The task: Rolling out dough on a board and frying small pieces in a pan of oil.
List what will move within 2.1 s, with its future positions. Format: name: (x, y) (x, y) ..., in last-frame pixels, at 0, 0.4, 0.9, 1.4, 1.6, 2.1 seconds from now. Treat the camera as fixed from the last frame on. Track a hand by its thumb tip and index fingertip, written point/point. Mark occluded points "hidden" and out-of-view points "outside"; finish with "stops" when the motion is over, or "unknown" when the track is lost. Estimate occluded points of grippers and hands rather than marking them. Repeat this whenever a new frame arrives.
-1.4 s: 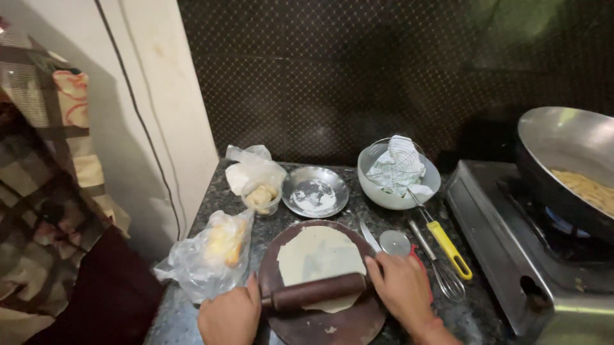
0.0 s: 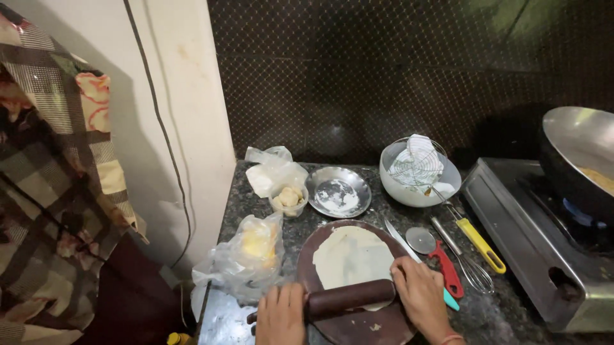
dark wooden rolling pin: (350, 298) (366, 325) (374, 327) (379, 326) stops
left hand: (304, 300)/(299, 288) (319, 297)/(300, 316) (332, 299)/(315, 316) (337, 300)/(319, 315) stops
right hand: (393, 272)/(395, 267) (381, 250)/(388, 242) (381, 253)/(387, 248) (377, 249)/(379, 246) (376, 252)/(383, 246) (388, 241)/(392, 237)

